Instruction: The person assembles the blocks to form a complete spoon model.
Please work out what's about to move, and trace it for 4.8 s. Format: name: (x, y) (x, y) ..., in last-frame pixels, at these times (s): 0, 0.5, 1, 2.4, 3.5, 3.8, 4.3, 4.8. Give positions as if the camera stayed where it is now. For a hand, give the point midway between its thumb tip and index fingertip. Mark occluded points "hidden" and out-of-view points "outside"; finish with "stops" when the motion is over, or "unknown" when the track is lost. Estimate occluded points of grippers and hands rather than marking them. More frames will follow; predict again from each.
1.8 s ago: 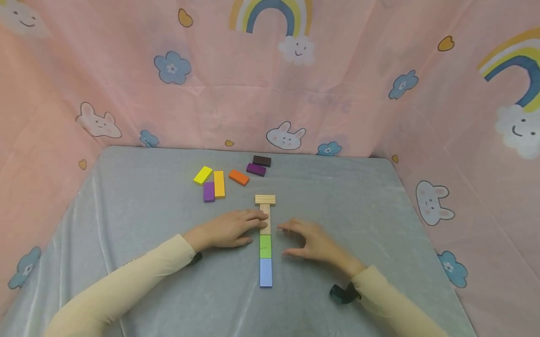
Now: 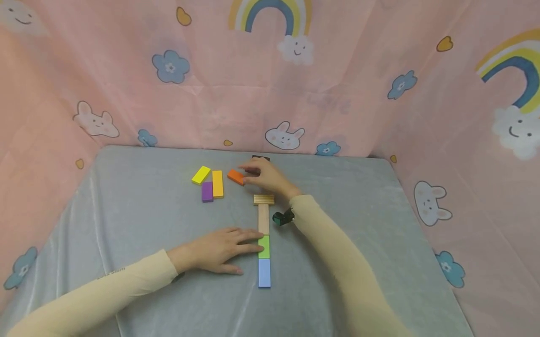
long amber block: (218, 183) (218, 183) (218, 183) (221, 190) (220, 188) (223, 187) (238, 184) (257, 186)
right hand: (249, 174) (233, 170) (228, 171) (233, 180) (238, 181) (241, 181) (259, 181) (276, 185)

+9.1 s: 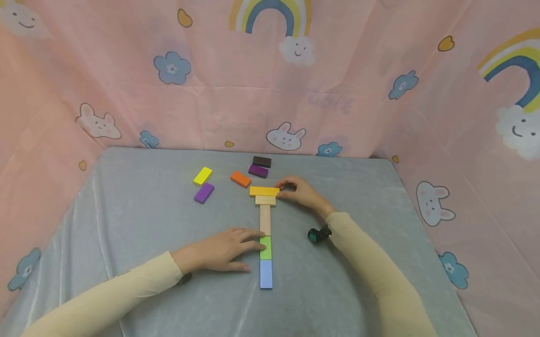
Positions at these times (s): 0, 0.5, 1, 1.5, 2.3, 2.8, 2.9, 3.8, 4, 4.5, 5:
left hand: (266, 257) (266, 255) (265, 248) (264, 236) stops
right hand: (283, 191) (284, 191) (284, 190) (284, 190) (284, 189) (284, 184) (284, 181) (279, 162) stops

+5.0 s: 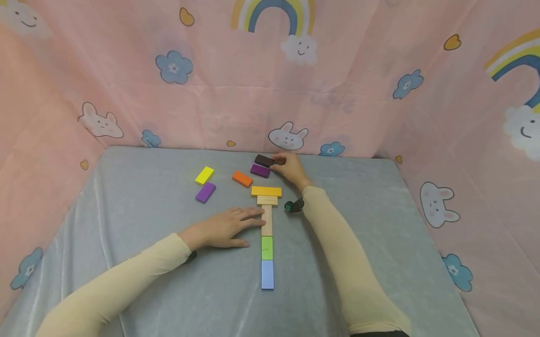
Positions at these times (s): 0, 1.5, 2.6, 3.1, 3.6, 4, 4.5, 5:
dark brown block: (265, 161) (280, 172) (280, 172) (281, 173) (283, 175) (282, 179) stops
right hand: (279, 162) (292, 176) (290, 172) (290, 172) (292, 175) (292, 180) stops

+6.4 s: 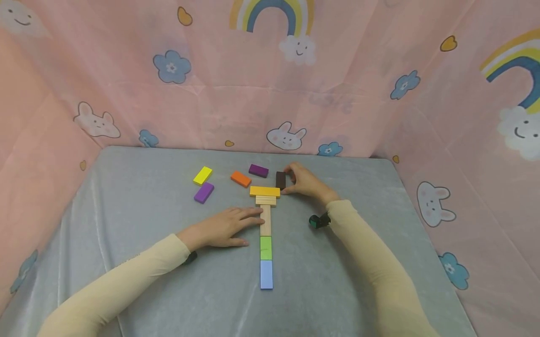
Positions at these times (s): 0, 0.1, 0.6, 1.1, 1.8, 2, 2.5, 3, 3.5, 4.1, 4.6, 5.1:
right hand: (291, 182) (291, 182) (293, 184) (281, 217) (273, 265) stops

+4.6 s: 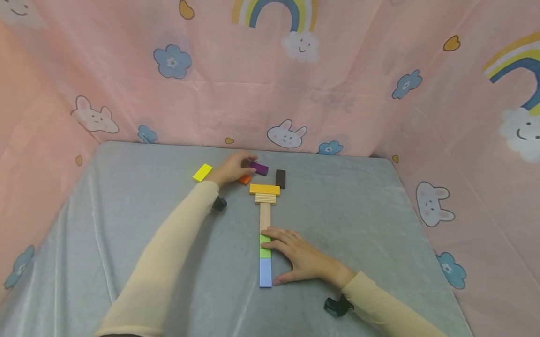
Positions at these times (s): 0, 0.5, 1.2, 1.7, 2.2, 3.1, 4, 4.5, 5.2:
dark purple block: (259, 168) (259, 169) (265, 172) (265, 178) stops
left hand: (265, 165) (265, 167) (271, 172) (271, 178) (271, 179) (271, 178) (258, 168) (244, 170) (244, 173)

